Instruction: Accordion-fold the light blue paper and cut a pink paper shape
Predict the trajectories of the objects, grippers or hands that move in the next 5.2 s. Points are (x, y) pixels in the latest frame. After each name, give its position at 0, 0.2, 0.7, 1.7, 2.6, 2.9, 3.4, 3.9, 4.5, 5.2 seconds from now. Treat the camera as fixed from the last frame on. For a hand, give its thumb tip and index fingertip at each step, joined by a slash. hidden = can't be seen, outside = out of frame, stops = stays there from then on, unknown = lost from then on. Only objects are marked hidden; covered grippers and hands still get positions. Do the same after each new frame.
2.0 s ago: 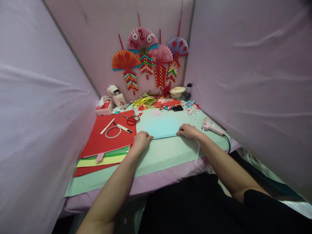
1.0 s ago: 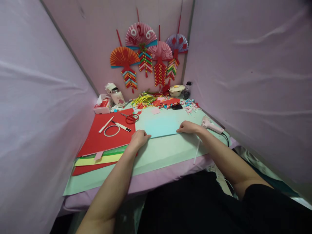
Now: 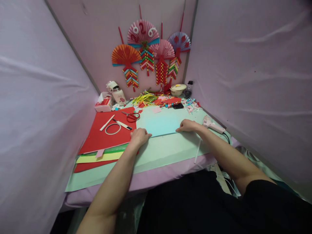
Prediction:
pink hot glue gun: (214, 125) (214, 125) (214, 125) (214, 125) (214, 125) (214, 125) (214, 125) (210, 123) (200, 114) (202, 117)
left hand: (150, 134)/(146, 136) (150, 134)/(146, 137) (150, 135)/(146, 137) (161, 138)/(163, 135) (155, 143)/(156, 143) (152, 142)/(153, 142) (152, 137)/(152, 138) (157, 137)/(160, 137) (154, 137)/(158, 136) (156, 132)/(157, 130)
right hand: (176, 131)/(181, 131) (177, 131)/(181, 131) (177, 132)/(181, 131) (173, 137)/(167, 134) (181, 137)/(179, 137) (183, 137)/(180, 137) (178, 132)/(179, 134) (210, 126)/(210, 124) (201, 117)/(202, 116) (165, 128)/(165, 130)

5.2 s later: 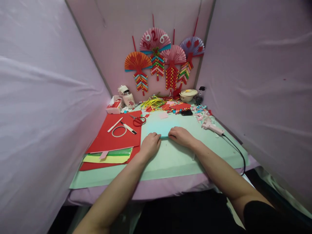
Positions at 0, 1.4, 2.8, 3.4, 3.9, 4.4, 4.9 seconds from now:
light blue paper sheet: (165, 128) (165, 128) (164, 126) (164, 126) (164, 126) (165, 124) (172, 126)
left hand: (160, 139)/(161, 137) (161, 135)/(160, 137) (148, 133)/(151, 134) (148, 132)/(149, 134) (145, 132)/(149, 133) (147, 130)/(149, 132) (163, 137)/(164, 137)
right hand: (170, 136)/(169, 138) (167, 134)/(172, 135) (178, 128)/(177, 131) (179, 127)/(180, 130) (181, 127)/(179, 129) (182, 124)/(184, 123) (175, 124)/(179, 131)

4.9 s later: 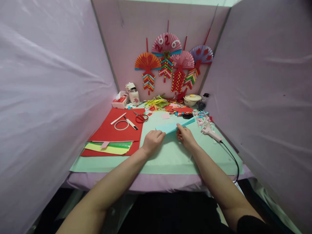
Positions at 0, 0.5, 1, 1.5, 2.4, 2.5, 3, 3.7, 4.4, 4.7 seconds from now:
light blue paper sheet: (173, 126) (172, 114) (166, 129) (165, 129) (166, 131) stops
left hand: (163, 135)/(164, 136) (171, 148)/(170, 148) (163, 140)/(164, 140) (162, 139)/(162, 140) (156, 136)/(154, 138) (156, 136)/(153, 138) (154, 136)/(149, 137) stops
right hand: (176, 124)/(178, 132) (180, 128)/(177, 128) (171, 138)/(170, 139) (168, 139)/(168, 141) (177, 137)/(179, 140) (178, 137)/(180, 140) (179, 137)/(183, 141) stops

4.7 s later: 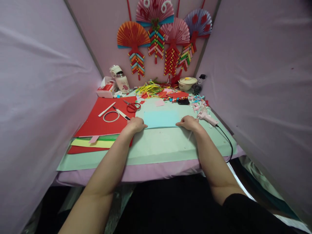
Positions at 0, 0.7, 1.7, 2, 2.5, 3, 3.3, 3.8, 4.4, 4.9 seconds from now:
left hand: (146, 126)/(143, 126) (147, 125)/(145, 126) (157, 126)/(153, 127) (157, 126)/(148, 126) (156, 126)/(147, 126) (155, 126)/(146, 126) (155, 126)/(146, 127) (146, 126)/(141, 126) (172, 139)/(169, 124) (173, 140)/(170, 125)
right hand: (177, 124)/(181, 126) (176, 125)/(181, 126) (166, 126)/(170, 127) (167, 126)/(172, 125) (172, 125)/(175, 125) (172, 125)/(176, 125) (172, 125)/(177, 125) (172, 126)/(178, 126) (171, 125)/(178, 126) (174, 126)/(180, 127)

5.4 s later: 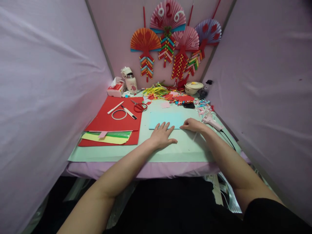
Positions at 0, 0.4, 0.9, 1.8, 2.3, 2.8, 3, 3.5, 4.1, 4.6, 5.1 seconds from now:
left hand: (178, 141)/(174, 127) (177, 141)/(174, 127) (177, 140)/(174, 125) (177, 140)/(174, 127) (177, 140)/(174, 126) (178, 140)/(175, 126) (180, 140)/(175, 127) (174, 140)/(168, 127) (165, 139)/(160, 126) stops
right hand: (180, 128)/(184, 129) (181, 125)/(185, 129) (183, 126)/(185, 128) (183, 126)/(185, 129) (182, 130)/(177, 126) (179, 134)/(176, 130) (178, 135)/(176, 131) (179, 134)/(176, 132) (179, 132)/(175, 130) (165, 133)/(162, 128) (176, 133)/(173, 129)

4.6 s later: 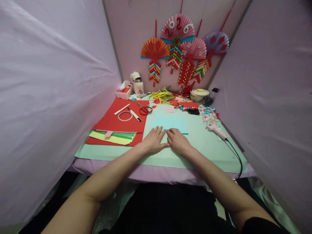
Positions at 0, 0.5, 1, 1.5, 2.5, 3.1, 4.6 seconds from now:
left hand: (170, 145)/(166, 130) (170, 144)/(165, 130) (168, 143)/(160, 129) (167, 139)/(160, 131) (167, 131)/(167, 132) (167, 127)/(164, 129) (155, 122)/(154, 125)
right hand: (169, 137)/(166, 132) (180, 138)/(177, 134) (185, 137)/(184, 137) (183, 134)/(184, 135) (171, 129)/(171, 132) (172, 126)/(174, 129) (181, 123)/(181, 127)

